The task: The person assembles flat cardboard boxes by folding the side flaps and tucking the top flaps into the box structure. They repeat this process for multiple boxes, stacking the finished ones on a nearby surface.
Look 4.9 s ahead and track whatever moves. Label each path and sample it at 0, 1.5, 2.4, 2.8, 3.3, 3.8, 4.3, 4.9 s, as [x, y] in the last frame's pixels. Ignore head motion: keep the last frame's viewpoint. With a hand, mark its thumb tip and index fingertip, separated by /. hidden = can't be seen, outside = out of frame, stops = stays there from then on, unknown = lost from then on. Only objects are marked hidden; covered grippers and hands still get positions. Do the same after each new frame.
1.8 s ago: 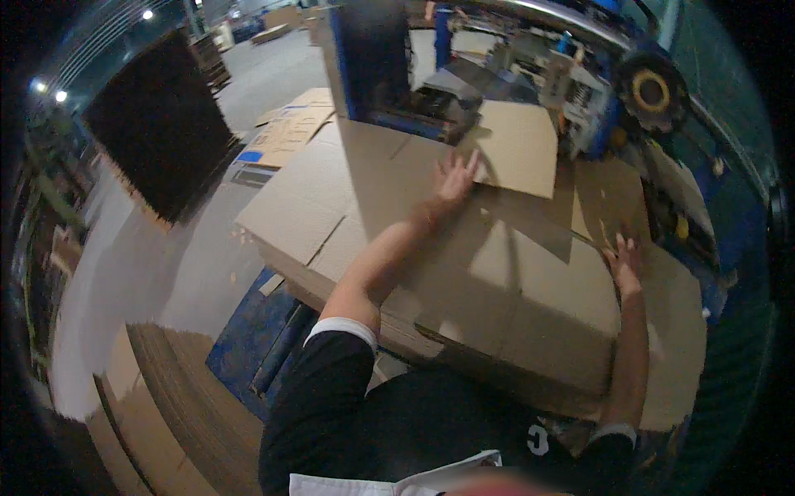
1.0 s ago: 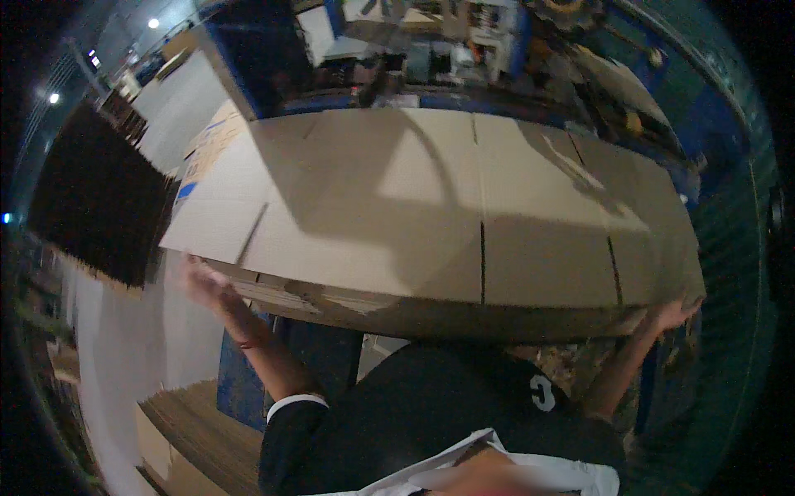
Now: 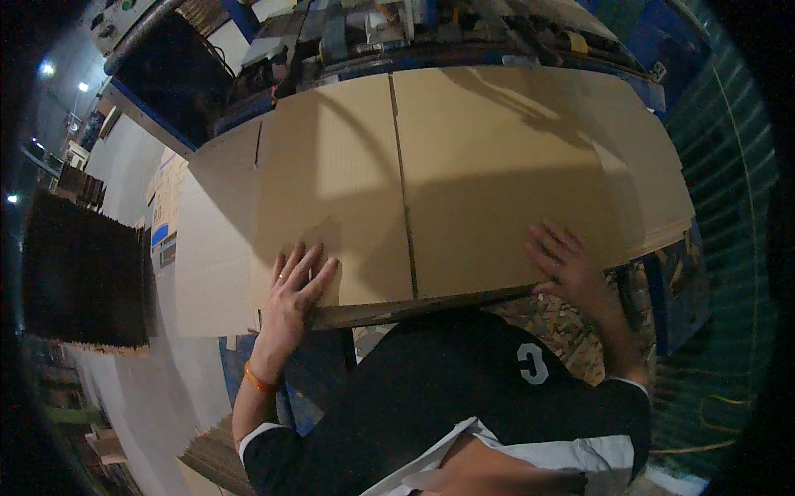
flat cardboard box blank: [224, 236] [450, 163] [433, 193] [435, 155] [419, 62] [344, 20] hidden hidden
flat cardboard box blank: hidden hidden [225, 228] [225, 228] [225, 228] [448, 165] [456, 165] [450, 203]
left hand: [318, 288]/[335, 258] [173, 308]/[157, 312] [304, 307]/[317, 283] [303, 263]/[315, 231] [306, 137]/[294, 98] [207, 299]/[195, 291] [162, 297]/[160, 294] [206, 277]/[185, 281]
right hand: [535, 287]/[528, 247] [669, 196]/[682, 199] [539, 300]/[525, 285] [561, 242]/[556, 194] [537, 120]/[543, 93] [650, 205]/[662, 204] [696, 181]/[701, 170] [722, 225]/[743, 213]

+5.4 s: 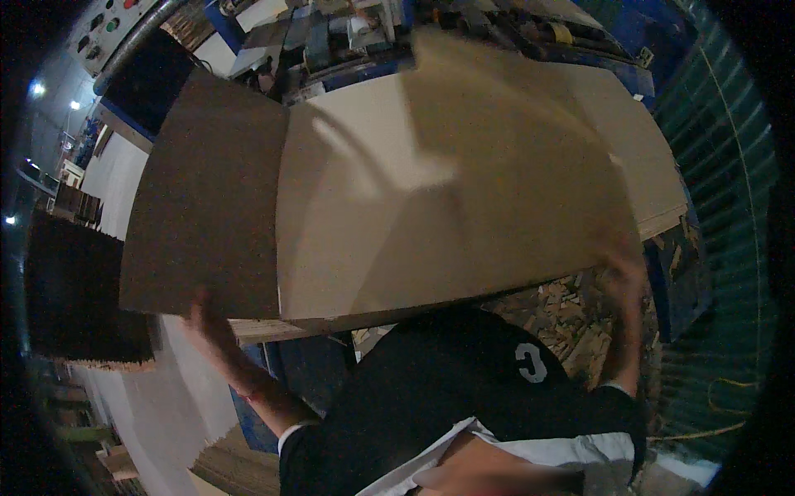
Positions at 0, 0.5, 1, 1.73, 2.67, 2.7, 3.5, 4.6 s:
flat cardboard box blank: [410, 192] [433, 183] [431, 177] [420, 163] [412, 50] [412, 51] hidden hidden
flat cardboard box blank: hidden [219, 226] [219, 226] [219, 226] [219, 226] [219, 226] [419, 156] [414, 124]
left hand: [205, 293]/[196, 278] [353, 296]/[367, 259] [281, 204]/[265, 182] [313, 235]/[274, 188] [305, 134]/[279, 103] [277, 151]/[247, 127] [173, 302]/[169, 294] [312, 224]/[321, 192]
right hand: [605, 257]/[601, 235] [567, 265]/[549, 250] [599, 129]/[592, 136] [580, 162]/[588, 133] [544, 106]/[553, 96] [561, 118]/[574, 105] [687, 154]/[691, 146] [544, 201]/[535, 156]

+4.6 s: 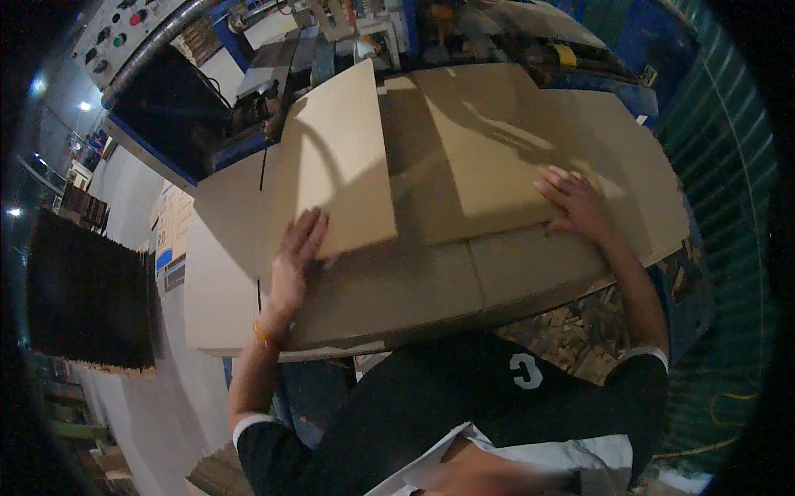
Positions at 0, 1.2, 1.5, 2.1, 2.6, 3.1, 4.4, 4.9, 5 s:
flat cardboard box blank: [422, 273] [414, 218] [417, 223] [423, 219] [428, 201] [426, 193] [396, 72] hidden hidden
flat cardboard box blank: hidden hidden hidden [423, 316] [423, 316] [423, 316] [423, 316] [425, 214] [421, 214]
left hand: [314, 251]/[324, 221] [164, 328]/[158, 330] [172, 309]/[171, 295] [319, 314]/[330, 284] [278, 247]/[274, 221] [275, 205]/[268, 191] [287, 201]/[258, 178] [191, 321]/[178, 327] [175, 322]/[162, 325]
right hand: [544, 230]/[536, 185] [689, 196]/[697, 193] [699, 194]/[704, 177] [549, 301]/[533, 286] [592, 154]/[588, 158] [568, 145]/[568, 130] [570, 157]/[574, 129] [650, 215]/[666, 206] [662, 210]/[677, 203]

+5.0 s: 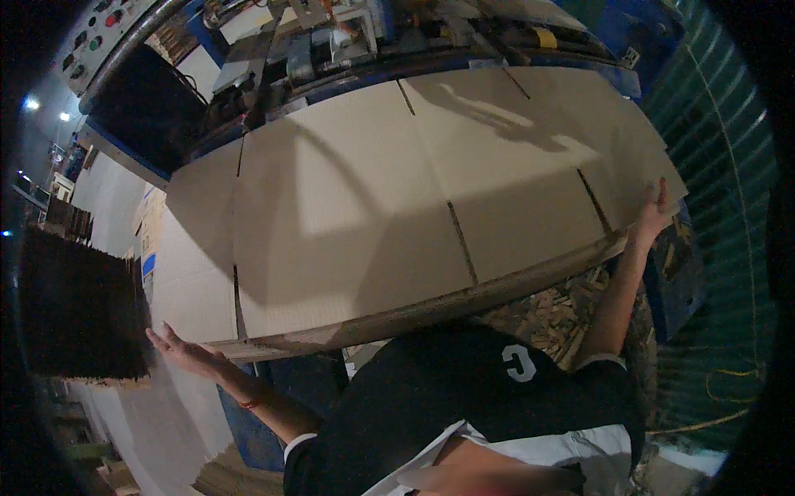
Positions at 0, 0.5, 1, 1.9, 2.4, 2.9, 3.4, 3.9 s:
flat cardboard box blank: [404, 198] [397, 221] [409, 197] [389, 62] hidden hidden hidden hidden
flat cardboard box blank: hidden hidden [208, 257] [208, 257] [413, 184] [415, 221] [404, 197] [389, 103]
left hand: [163, 328]/[150, 332] [187, 333]/[179, 323] [316, 315]/[332, 282] [259, 189]/[228, 162] [201, 328]/[181, 324] [193, 326]/[190, 315] [310, 305]/[320, 275] [311, 172]/[313, 136]
right hand: [649, 188]/[664, 181] [679, 236]/[696, 222] [535, 280]/[521, 268] [511, 142]/[520, 113] [638, 195]/[652, 192] [665, 247]/[680, 227] [532, 279]/[519, 261] [498, 150]/[493, 116]

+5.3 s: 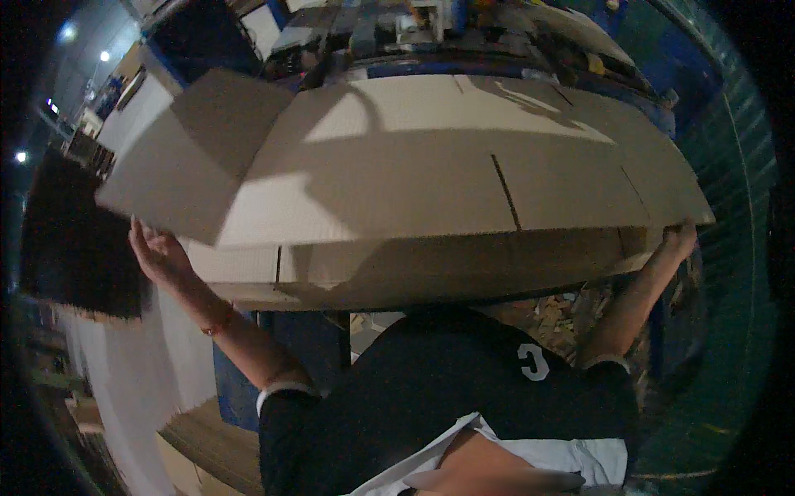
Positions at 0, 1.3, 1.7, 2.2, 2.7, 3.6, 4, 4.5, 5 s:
flat cardboard box blank: [429, 161] [449, 92] [442, 44] hidden hidden hidden hidden hidden hidden
flat cardboard box blank: [429, 260] [429, 260] [429, 260] [481, 159] [460, 164] [455, 117] [452, 95] [465, 88] [472, 32]
left hand: [139, 224]/[138, 213] [343, 144]/[349, 109] [236, 177]/[206, 167] [169, 241]/[148, 244] [199, 256]/[194, 240] [332, 170]/[337, 127] [352, 160]/[365, 128] [319, 158]/[303, 123] [213, 237]/[192, 240]
right hand: [686, 214]/[687, 209] [549, 160]/[546, 128] [616, 185]/[633, 167] [652, 218]/[669, 226] [678, 258]/[691, 242] [539, 214]/[531, 181] [558, 178]/[555, 149] [540, 146]/[553, 127] [596, 155]/[605, 146]

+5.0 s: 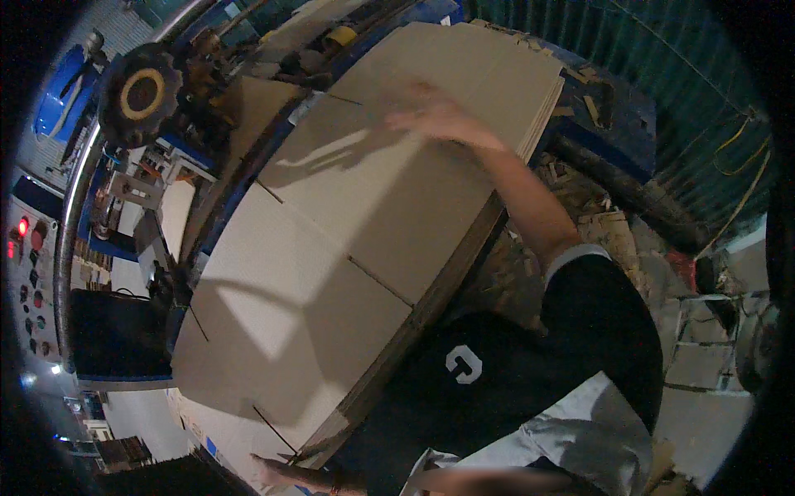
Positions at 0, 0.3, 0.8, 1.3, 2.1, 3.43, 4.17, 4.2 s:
flat cardboard box blank: [323, 236] [324, 239] [313, 300] [320, 275] [226, 187] hidden hidden hidden
flat cardboard box blank: hidden hidden hidden [224, 418] [224, 418] [321, 291] [272, 227] [268, 219]
left hand: [249, 447]/[241, 460] [232, 474]/[227, 483] [236, 481]/[227, 474] [331, 390]/[320, 364] [228, 326]/[193, 324] [271, 456]/[255, 449] [268, 343]/[254, 318] [260, 333]/[245, 308]
right hand: [400, 124]/[405, 100] [504, 96]/[529, 87] [561, 91]/[557, 66] [474, 241]/[452, 239] [384, 145]/[371, 115] [526, 167]/[518, 141] [400, 195]/[370, 167] [387, 187]/[362, 160]

